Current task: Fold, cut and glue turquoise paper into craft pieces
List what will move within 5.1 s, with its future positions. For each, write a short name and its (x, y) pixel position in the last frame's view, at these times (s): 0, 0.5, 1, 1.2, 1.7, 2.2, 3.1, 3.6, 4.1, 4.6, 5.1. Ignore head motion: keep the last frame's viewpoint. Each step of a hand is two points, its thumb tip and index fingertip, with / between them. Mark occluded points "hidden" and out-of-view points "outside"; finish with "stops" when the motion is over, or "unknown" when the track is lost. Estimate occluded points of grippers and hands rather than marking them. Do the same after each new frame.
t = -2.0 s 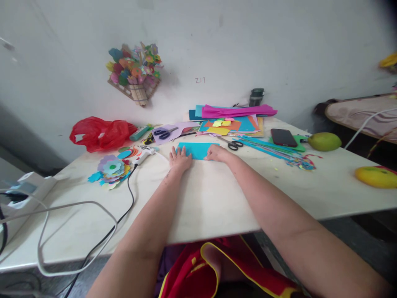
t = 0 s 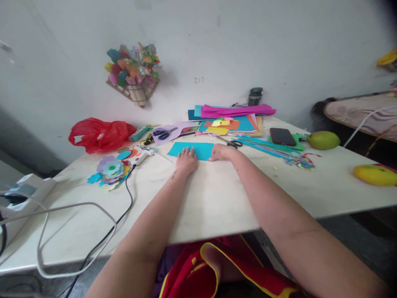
right hand: (209, 161)/(213, 160) (208, 157)/(208, 155) (197, 158)/(194, 158) (195, 159)/(194, 160) (197, 160)/(199, 159) (197, 160)/(198, 159) (199, 156)/(200, 158) stops

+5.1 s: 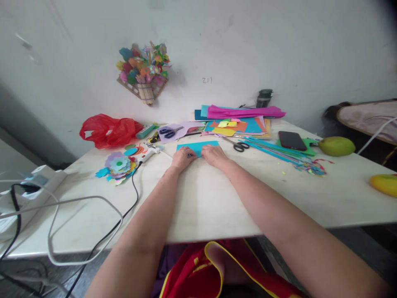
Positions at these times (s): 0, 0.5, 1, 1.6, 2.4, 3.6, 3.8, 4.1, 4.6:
left hand: (196, 156)/(195, 157) (196, 156)/(195, 157) (196, 155)/(194, 157) (195, 155)/(193, 156) (195, 154)/(189, 157) (188, 154)/(181, 158) (186, 155)/(180, 159) (183, 155)/(177, 159) (182, 155)/(175, 159)

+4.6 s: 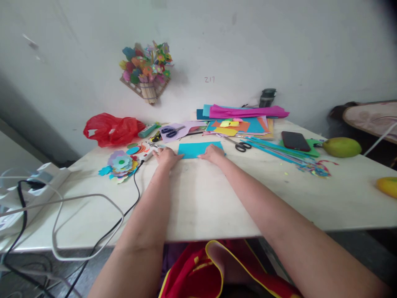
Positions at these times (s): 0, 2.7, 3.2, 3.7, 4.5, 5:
left hand: (183, 154)/(176, 158) (205, 161)/(204, 152) (204, 155)/(195, 152) (200, 157)/(195, 153) (203, 158)/(199, 151) (206, 156)/(197, 151)
right hand: (198, 157)/(205, 154) (205, 156)/(208, 155) (210, 156)/(214, 157) (201, 156)/(205, 156) (205, 157)/(210, 158) unknown

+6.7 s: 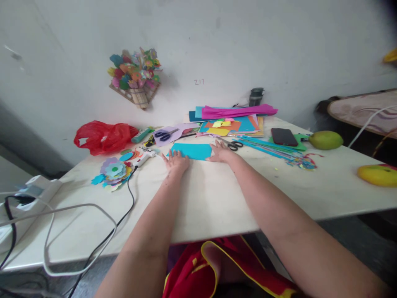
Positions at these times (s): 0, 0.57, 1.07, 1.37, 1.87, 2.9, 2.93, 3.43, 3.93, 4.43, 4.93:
turquoise paper sheet: (192, 151) (191, 151) (190, 152) (190, 152) (193, 151) (198, 156) (198, 156) (197, 156) (197, 157) (197, 156) (200, 161)
white hot glue gun: (147, 156) (147, 156) (147, 156) (147, 156) (147, 156) (147, 156) (147, 156) (147, 156) (151, 147) (156, 139) (204, 138)
left hand: (185, 156)/(180, 151) (170, 155)/(167, 150) (200, 157)/(192, 160) (200, 160)/(187, 155) (197, 161)/(189, 149) (186, 159)/(189, 155) (186, 159)/(189, 155) (157, 156)/(155, 152) unknown

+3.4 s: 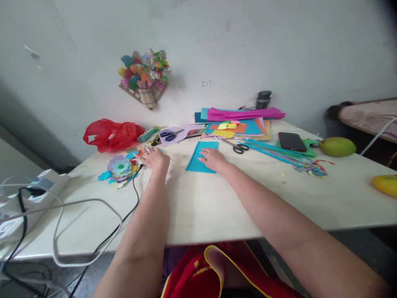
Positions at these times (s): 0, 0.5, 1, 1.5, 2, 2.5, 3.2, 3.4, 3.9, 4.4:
white hot glue gun: (150, 152) (156, 145) (163, 139) (212, 139) (218, 136) (220, 140) stops
right hand: (199, 158)/(199, 154) (200, 161)/(200, 157) (198, 161)/(198, 157) (202, 140)/(200, 142) (210, 139)/(213, 141) (211, 146)/(212, 145) stops

